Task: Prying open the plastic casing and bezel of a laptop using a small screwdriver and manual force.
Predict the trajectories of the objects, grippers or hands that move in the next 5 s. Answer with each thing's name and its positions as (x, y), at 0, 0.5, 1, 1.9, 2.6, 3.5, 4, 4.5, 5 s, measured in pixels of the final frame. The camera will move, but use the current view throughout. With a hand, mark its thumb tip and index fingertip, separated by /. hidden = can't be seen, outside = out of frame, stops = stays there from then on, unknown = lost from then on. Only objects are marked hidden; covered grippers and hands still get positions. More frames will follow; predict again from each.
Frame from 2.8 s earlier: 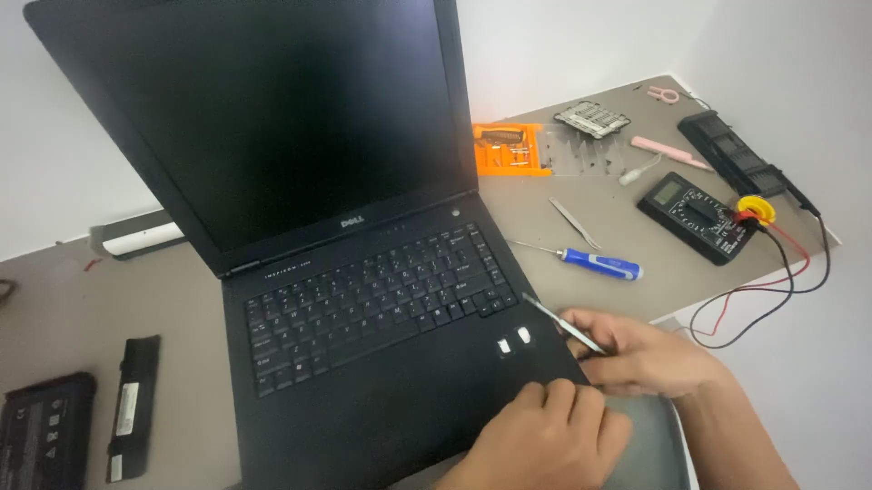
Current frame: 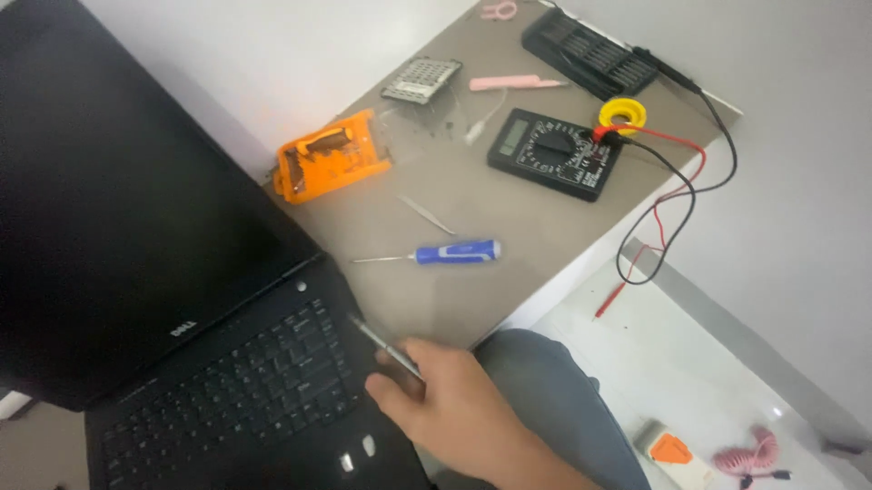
black Dell laptop: (177, 320) (181, 324) (160, 336) (177, 334) (178, 334) (156, 318) stops
small silver screwdriver: (390, 351) (375, 347) (389, 331) (396, 298) (393, 303) (354, 319) (346, 310) (326, 249) (311, 227)
right hand: (373, 378)/(379, 378) (347, 400)/(381, 388) (320, 370)/(356, 352) (361, 324)/(393, 327) (352, 332)/(392, 324) (319, 344)/(342, 348) (322, 345)/(345, 344) (280, 260)/(311, 252) (268, 237)/(308, 228)

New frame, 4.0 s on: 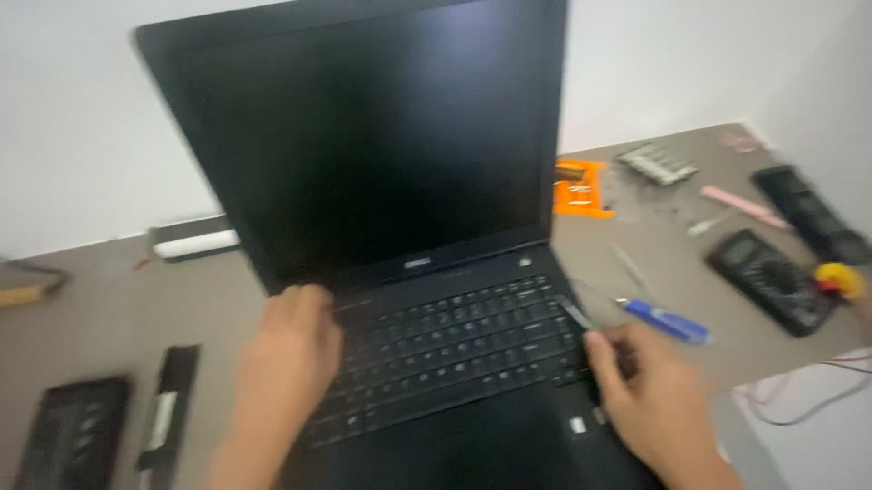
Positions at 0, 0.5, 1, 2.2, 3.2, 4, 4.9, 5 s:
small silver screwdriver: (583, 321) (611, 269) (595, 244) (584, 240) (627, 342) (620, 374) stops
metal tweezers: (635, 272) (635, 272) (635, 272) (635, 272) (635, 272) (619, 218) (588, 231) (586, 233)
left hand: (327, 323)/(325, 312) (318, 316)/(311, 311) (316, 316)/(305, 314) (312, 321)/(300, 318) (311, 320)/(302, 314) (316, 325)/(305, 326) stops
right hand: (591, 345)/(597, 352) (607, 264)/(617, 268) (586, 238)/(613, 246) (574, 229)/(588, 242) (622, 344)/(630, 336) (616, 224)/(629, 235) (561, 233)/(566, 228) (555, 239)/(567, 239)

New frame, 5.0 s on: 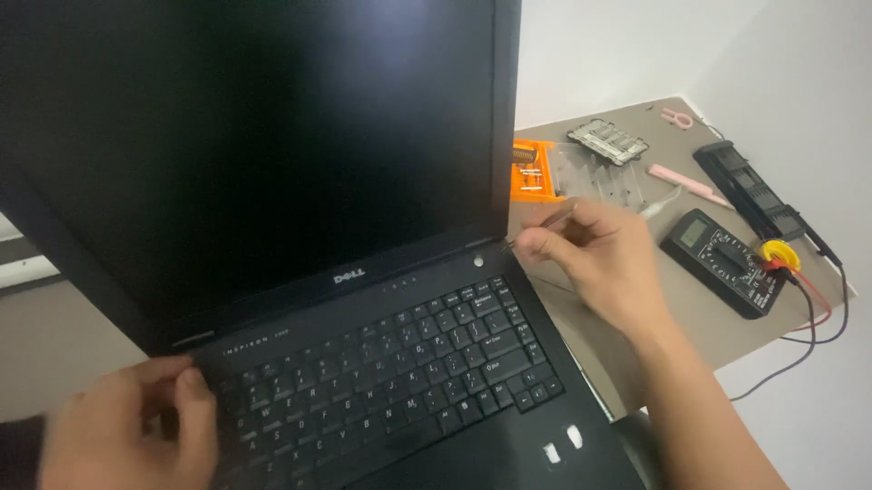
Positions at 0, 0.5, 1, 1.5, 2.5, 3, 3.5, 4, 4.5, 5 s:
metal tweezers: (542, 225) (551, 221) (547, 228) (547, 224) (530, 245) (554, 232) (550, 234) (547, 227) (534, 227) (533, 223)
right hand: (517, 241)/(531, 240) (530, 231)/(530, 218) (531, 227)/(525, 232) (534, 222)/(524, 234) (517, 245)/(511, 262) (533, 236)/(541, 260) (524, 242)/(524, 259) (523, 236)/(527, 254) (517, 221)/(533, 248) (508, 221)/(538, 257)

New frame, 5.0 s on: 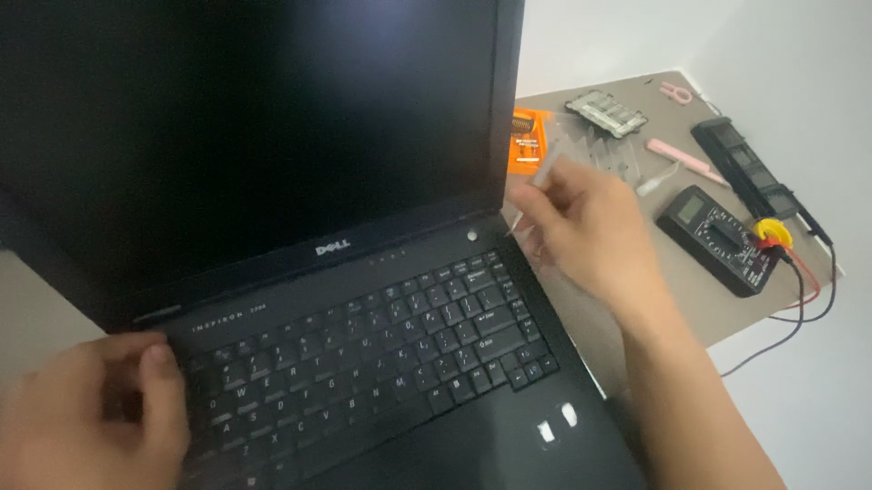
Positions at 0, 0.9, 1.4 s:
right hand: (512, 184)/(543, 223) (524, 184)/(526, 208) (520, 181)/(532, 216)

